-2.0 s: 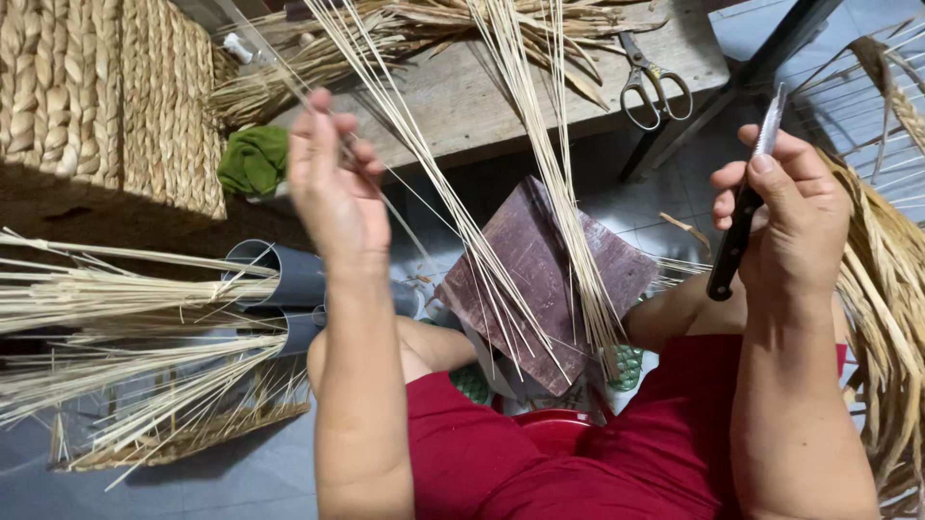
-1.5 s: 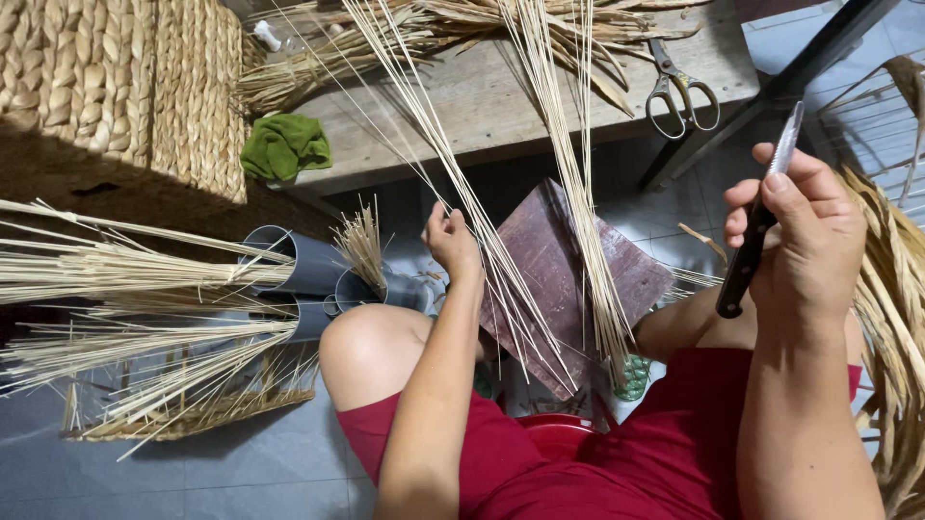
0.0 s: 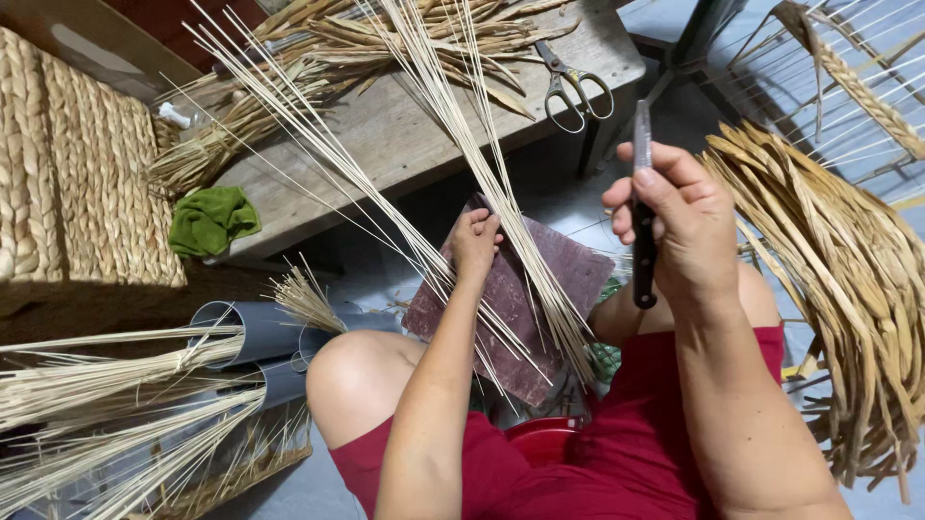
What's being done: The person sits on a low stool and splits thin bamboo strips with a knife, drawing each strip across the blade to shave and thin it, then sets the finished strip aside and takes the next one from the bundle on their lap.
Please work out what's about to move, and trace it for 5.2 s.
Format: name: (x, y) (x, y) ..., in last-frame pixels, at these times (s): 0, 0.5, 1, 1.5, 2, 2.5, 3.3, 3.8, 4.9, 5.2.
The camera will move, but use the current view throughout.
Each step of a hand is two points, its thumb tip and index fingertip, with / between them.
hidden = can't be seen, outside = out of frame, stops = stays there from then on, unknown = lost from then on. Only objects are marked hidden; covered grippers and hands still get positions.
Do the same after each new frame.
black-handled knife: (643, 205) (644, 217) (669, 236) (568, 337) (580, 312) (551, 287) (540, 271) (547, 253) (553, 273) (561, 256)
thin bamboo strip: hidden (493, 231) (495, 235) (493, 384) (525, 280) (501, 262) (397, 276) (400, 281) stops
left hand: (497, 213)/(493, 212) (497, 216)/(495, 220) (489, 211)/(490, 193) (504, 338)/(513, 324) (360, 417)/(362, 392) (448, 303)/(459, 292) (396, 285)/(401, 270) (400, 290)/(403, 274) (399, 293)/(398, 279) (395, 294)/(397, 281)
right hand: (644, 172)/(628, 151) (646, 183)/(628, 162) (669, 199)/(649, 178) (543, 316)/(514, 283) (565, 281)/(547, 262) (542, 257)/(526, 233) (525, 262)/(517, 213) (532, 244)/(517, 194) (535, 267)/(517, 208) (546, 257)/(524, 209)

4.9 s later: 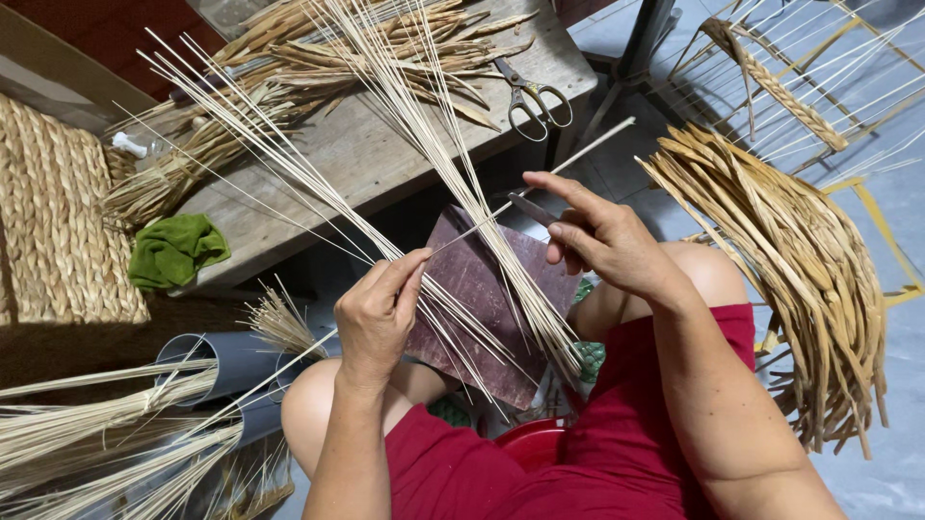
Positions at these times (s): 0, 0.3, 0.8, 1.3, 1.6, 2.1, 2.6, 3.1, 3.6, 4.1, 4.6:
black-handled knife: (571, 234) (578, 217) (698, 180) (593, 230) (548, 251) (715, 174) (580, 230) (617, 208) (661, 201) (641, 212) (587, 257)
thin bamboo strip: (426, 257) (422, 259) (407, 263) (428, 258) (444, 270) (423, 265) (451, 266) (414, 276) (410, 265) (417, 267) (444, 275)
left hand: (424, 266)/(424, 251) (420, 268)/(423, 253) (403, 269)/(405, 254) (431, 264)/(435, 251) (439, 280)/(444, 268) (398, 286)/(405, 277) (435, 278)/(439, 269) (415, 281)/(417, 264) (407, 272)/(408, 253) (415, 274)/(415, 253) (441, 282)/(449, 267)
right hand: (553, 231)/(532, 176) (563, 221)/(540, 175) (706, 141)/(735, 88) (587, 212)/(591, 146) (536, 229)/(521, 197) (712, 138)/(718, 100) (571, 204)/(560, 178) (614, 178)/(603, 150) (660, 175)/(667, 114) (631, 188)/(642, 119) (581, 246)/(556, 187)

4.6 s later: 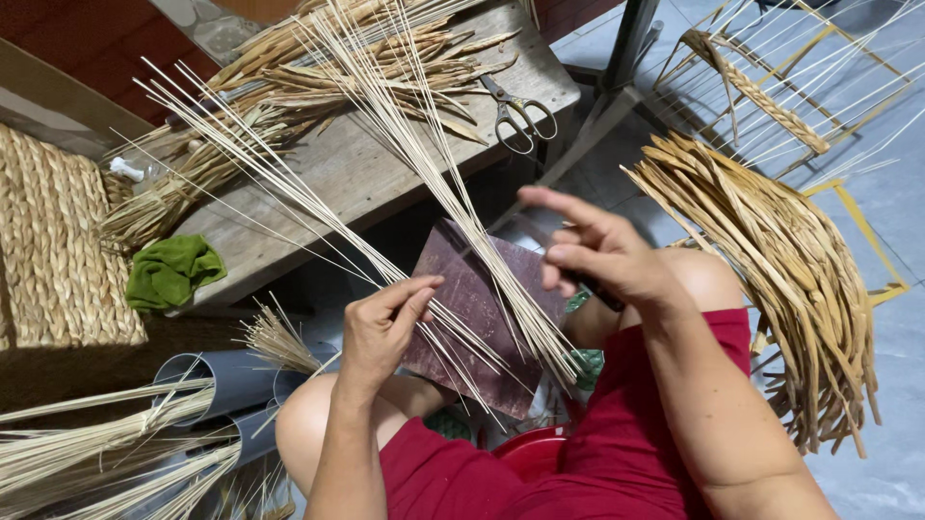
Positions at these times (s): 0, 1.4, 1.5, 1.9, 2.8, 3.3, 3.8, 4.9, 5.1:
black-handled knife: (567, 261) (545, 254) (512, 284) (612, 200) (566, 221) (531, 261) (547, 254) (554, 238) (510, 295)
thin bamboo strip: (431, 283) (504, 229) (485, 239) (493, 232) (495, 217) (524, 201) (523, 207) (498, 229) (494, 223)
left hand: (428, 290)/(436, 276) (436, 292)/(445, 281) (436, 289)/(445, 278) (409, 294)/(419, 284) (406, 293)/(417, 281) (428, 290)/(436, 275) (431, 294)/(438, 283) (420, 293)/(425, 284) (429, 287)/(434, 277)
right hand: (560, 251)/(535, 195) (527, 239)/(513, 215) (503, 259)/(487, 237) (595, 176)/(589, 148) (552, 199)/(545, 174) (514, 240)/(499, 214) (533, 232)/(521, 206) (537, 218)/(526, 196) (491, 266)/(476, 242)

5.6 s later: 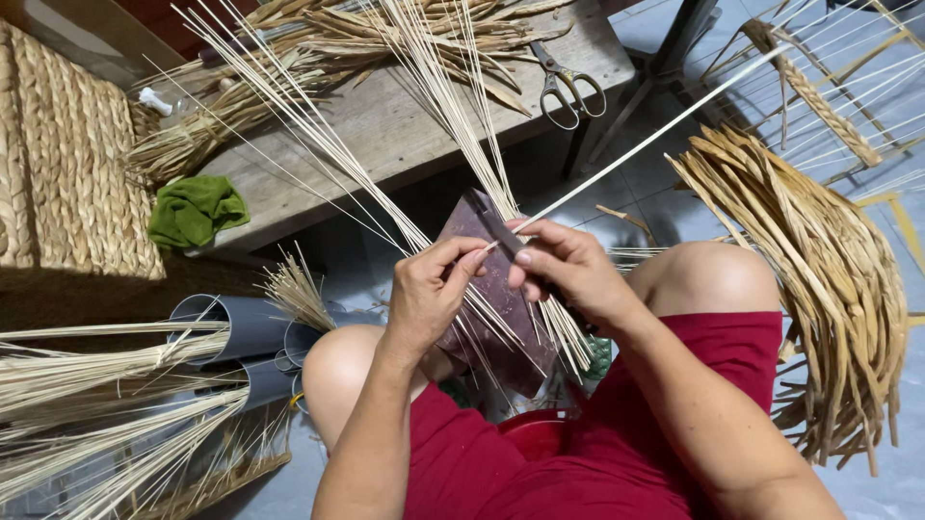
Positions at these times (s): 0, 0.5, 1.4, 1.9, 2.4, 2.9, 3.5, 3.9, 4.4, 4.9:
black-handled knife: (528, 261) (553, 266) (592, 229) (532, 281) (554, 265) (611, 222) (587, 244) (646, 220) (612, 227) (593, 243)
thin bamboo strip: (567, 196) (568, 196) (555, 196) (560, 195) (557, 195) (570, 195) (579, 192) (579, 189) (588, 189) (607, 184)
left hand: (480, 253)/(485, 244) (480, 252)/(485, 244) (477, 257)/(482, 252) (485, 256)/(489, 251) (478, 261)/(479, 262) (473, 266)/(475, 248) (489, 253)/(485, 243) (477, 257)/(480, 253) (463, 267)/(472, 278) (454, 267)/(462, 277)
right hand: (531, 249)/(513, 224) (551, 235)/(536, 208) (573, 212)/(561, 183) (522, 257)/(503, 232) (542, 239)/(527, 214) (608, 197)/(600, 169) (584, 214)/(572, 187) (642, 186)/(631, 150) (607, 198)/(593, 178) (591, 215)/(577, 193)

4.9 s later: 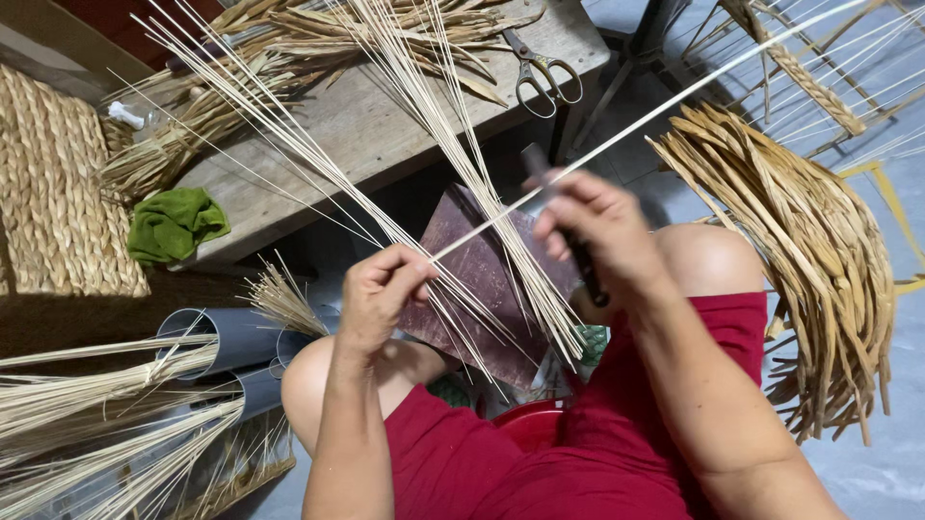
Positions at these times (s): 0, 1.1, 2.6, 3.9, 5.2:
black-handled knife: (565, 227) (612, 208) (730, 184) (761, 208) (738, 246)
thin bamboo strip: (575, 165) (481, 230) (361, 261) hidden hidden
left hand: (425, 262)/(434, 271) (426, 267)/(434, 258) (352, 272)/(362, 264) (487, 301)/(466, 281) outside
right hand: (561, 198)/(546, 177) (607, 175)/(598, 138) (750, 141)/(743, 107) (774, 169)/(757, 145) (750, 208)/(733, 184)

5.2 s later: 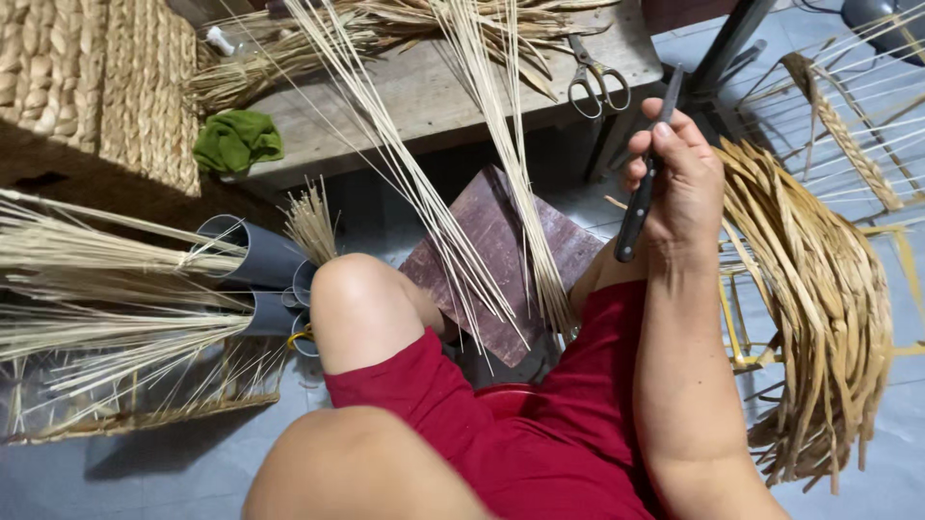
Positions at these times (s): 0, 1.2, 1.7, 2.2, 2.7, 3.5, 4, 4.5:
black-handled knife: (650, 165) (672, 160) (619, 144) (546, 40) outside outside outside outside
thin bamboo strip: hidden hidden hidden hidden outside outside (441, 4) (459, 42)
left hand: (732, 450)/(769, 445) (429, 325)/(425, 296) (344, 298)/(334, 293) (355, 54)/(352, 48) outside outside (434, 11)/(429, 15) (449, 48)/(444, 47)
right hand: (662, 127)/(654, 107) (686, 122)/(679, 104) (624, 106)/(614, 91) (536, 7)/(527, 1) outside outside outside outside

